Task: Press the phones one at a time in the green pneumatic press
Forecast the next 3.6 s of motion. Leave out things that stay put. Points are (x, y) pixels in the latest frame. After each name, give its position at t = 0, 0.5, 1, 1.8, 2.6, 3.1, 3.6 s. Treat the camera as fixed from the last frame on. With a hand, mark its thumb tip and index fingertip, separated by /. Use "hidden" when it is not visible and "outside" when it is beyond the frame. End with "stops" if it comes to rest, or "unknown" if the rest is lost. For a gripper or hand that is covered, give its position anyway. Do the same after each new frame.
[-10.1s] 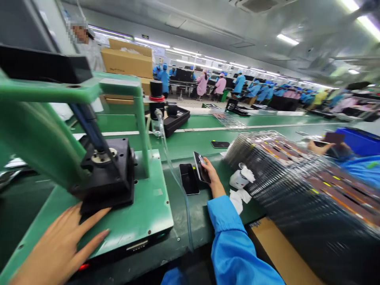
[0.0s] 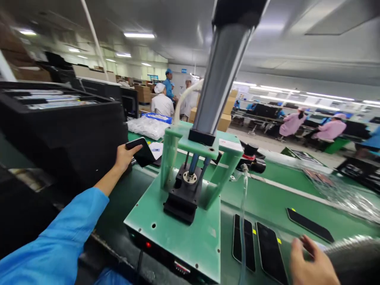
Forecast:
black phone with yellow sticker: (310, 225) (310, 225) (310, 225) (310, 225) (263, 198) (264, 192) hidden
black phone with yellow sticker: (141, 151) outside (223, 264) (290, 248) hidden hidden (268, 237)
left hand: (143, 143)/(137, 146) (159, 245)/(162, 240) (161, 222)/(162, 224) (164, 226)/(163, 229) (165, 220)/(167, 224) (165, 221)/(167, 225) (164, 225)/(164, 230)

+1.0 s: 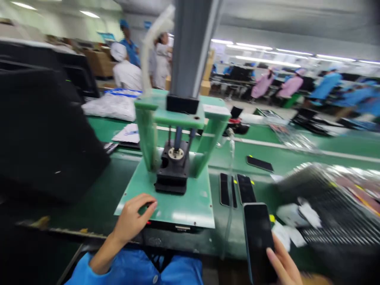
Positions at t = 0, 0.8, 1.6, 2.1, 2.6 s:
black phone with yellow sticker: (259, 163) (259, 163) (245, 161) (248, 156) hidden
black phone with yellow sticker: (222, 231) (268, 193) hidden hidden (251, 190)

